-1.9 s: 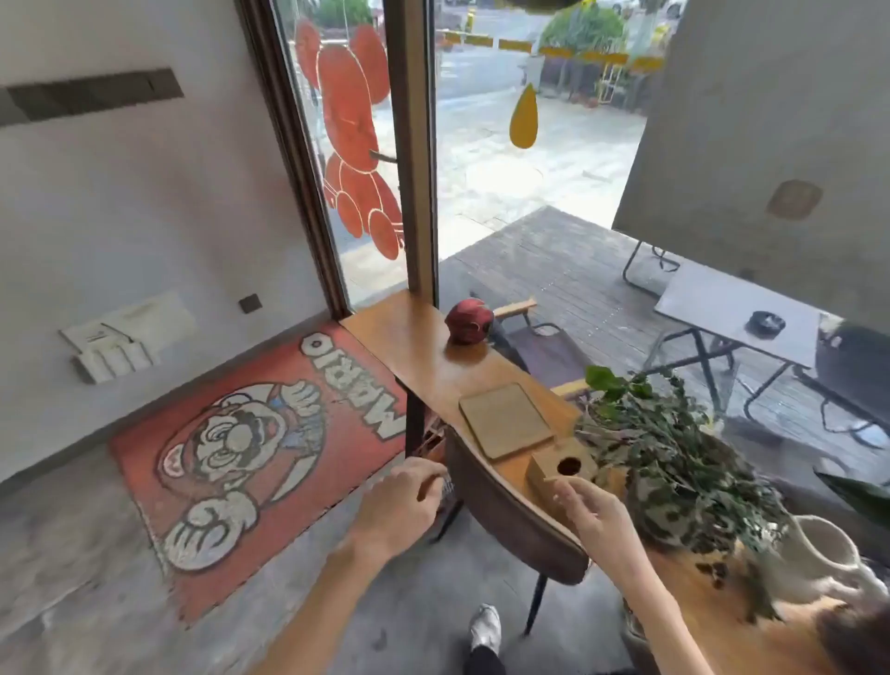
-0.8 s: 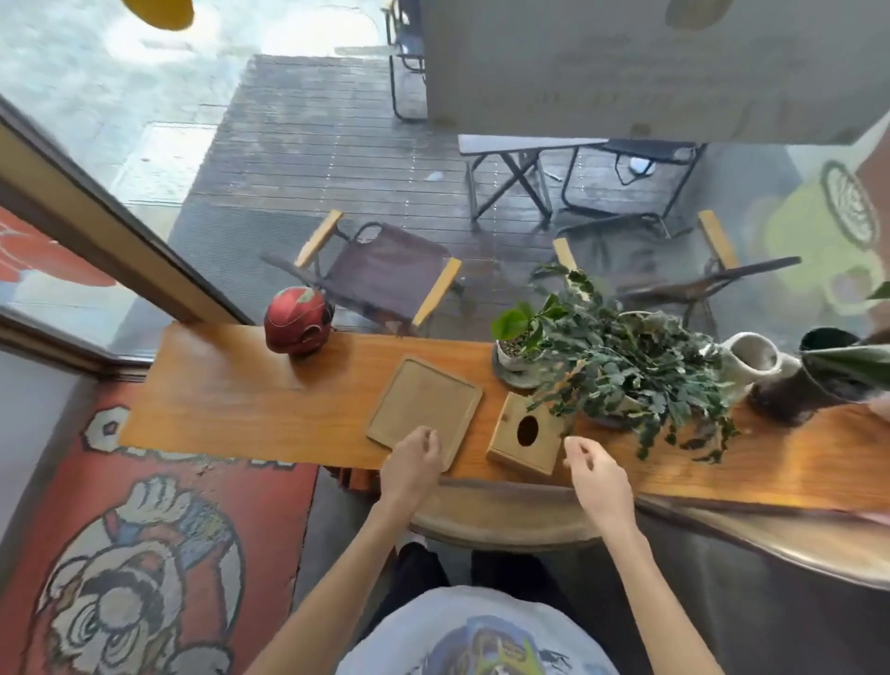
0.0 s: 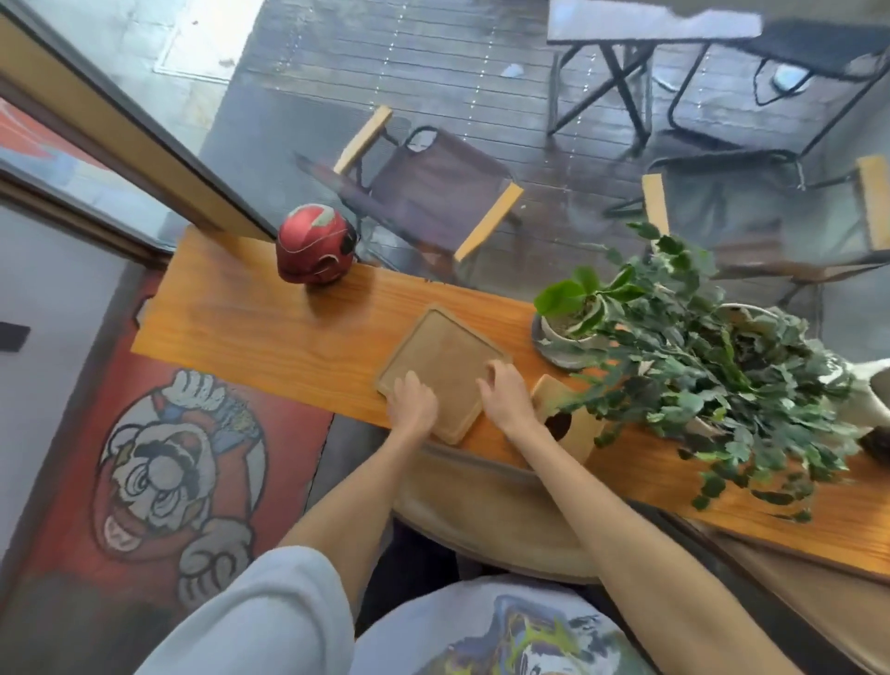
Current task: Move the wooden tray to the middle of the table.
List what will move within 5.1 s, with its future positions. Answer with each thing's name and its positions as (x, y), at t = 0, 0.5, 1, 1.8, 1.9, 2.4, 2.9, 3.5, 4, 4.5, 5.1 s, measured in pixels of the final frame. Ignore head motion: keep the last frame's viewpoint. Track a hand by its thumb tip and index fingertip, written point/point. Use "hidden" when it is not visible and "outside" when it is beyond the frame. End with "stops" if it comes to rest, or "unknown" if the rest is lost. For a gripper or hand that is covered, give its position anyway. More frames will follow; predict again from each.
square wooden tray: (444, 372) (444, 373) (384, 345) (382, 326) (381, 326) (384, 319) stops
left hand: (417, 386)/(412, 383) (392, 387)/(378, 373) (331, 378)/(314, 369) (340, 349)/(332, 324) (338, 350)/(332, 326) (340, 361)/(340, 326) (341, 360)/(342, 331) (342, 360)/(338, 327) stops
right hand: (481, 382)/(490, 367) (479, 375)/(510, 349) (425, 319)/(456, 307) (430, 318)/(449, 313) (430, 318)/(448, 311) (382, 363)/(419, 332) (385, 372)/(419, 341) (390, 370)/(421, 348) (392, 371)/(423, 346) stops

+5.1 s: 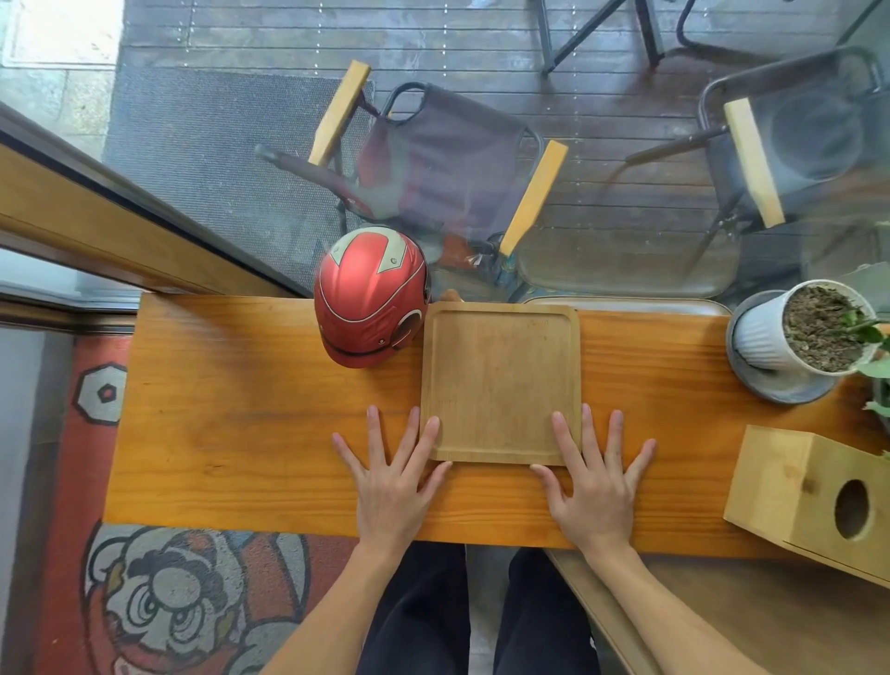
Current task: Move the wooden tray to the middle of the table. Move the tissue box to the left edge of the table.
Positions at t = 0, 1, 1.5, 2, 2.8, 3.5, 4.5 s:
wooden tissue box: (823, 501) (823, 501) (823, 501) (823, 501) (718, 519) outside (127, 503)
left hand: (445, 457)/(428, 407) (450, 467)/(437, 414) (480, 522)/(487, 524) (733, 516)/(736, 485) (746, 568)/(650, 490) outside (73, 539)/(86, 501)
right hand: (537, 460)/(561, 414) (537, 469)/(556, 418) (654, 522)/(630, 535) outside (769, 574)/(735, 508) outside (63, 474)/(125, 426)

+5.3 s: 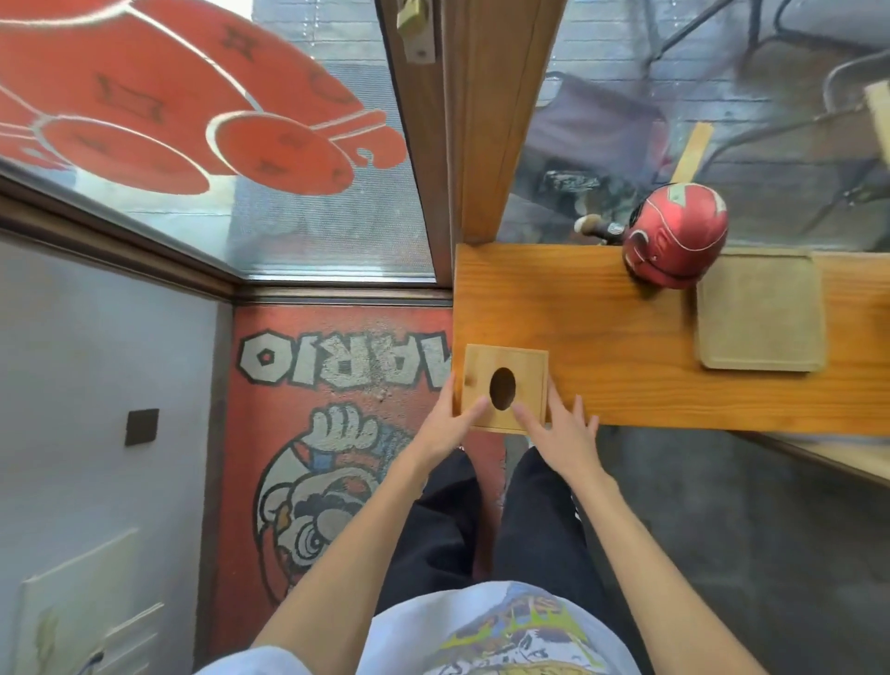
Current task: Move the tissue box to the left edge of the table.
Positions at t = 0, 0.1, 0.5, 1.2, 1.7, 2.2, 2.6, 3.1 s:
left hand: (493, 398)/(467, 372) (495, 400)/(462, 371) (478, 396)/(454, 371) (459, 397)/(457, 387) (472, 385)/(451, 372) (474, 351)/(455, 327) (481, 357)/(466, 339) (482, 406)/(450, 368)
right hand: (517, 404)/(548, 374) (516, 400)/(545, 372) (505, 399)/(536, 368) (513, 406)/(531, 376) (514, 408)/(533, 377) (548, 398)/(525, 405) (531, 401)/(517, 400) (494, 427)/(540, 370)

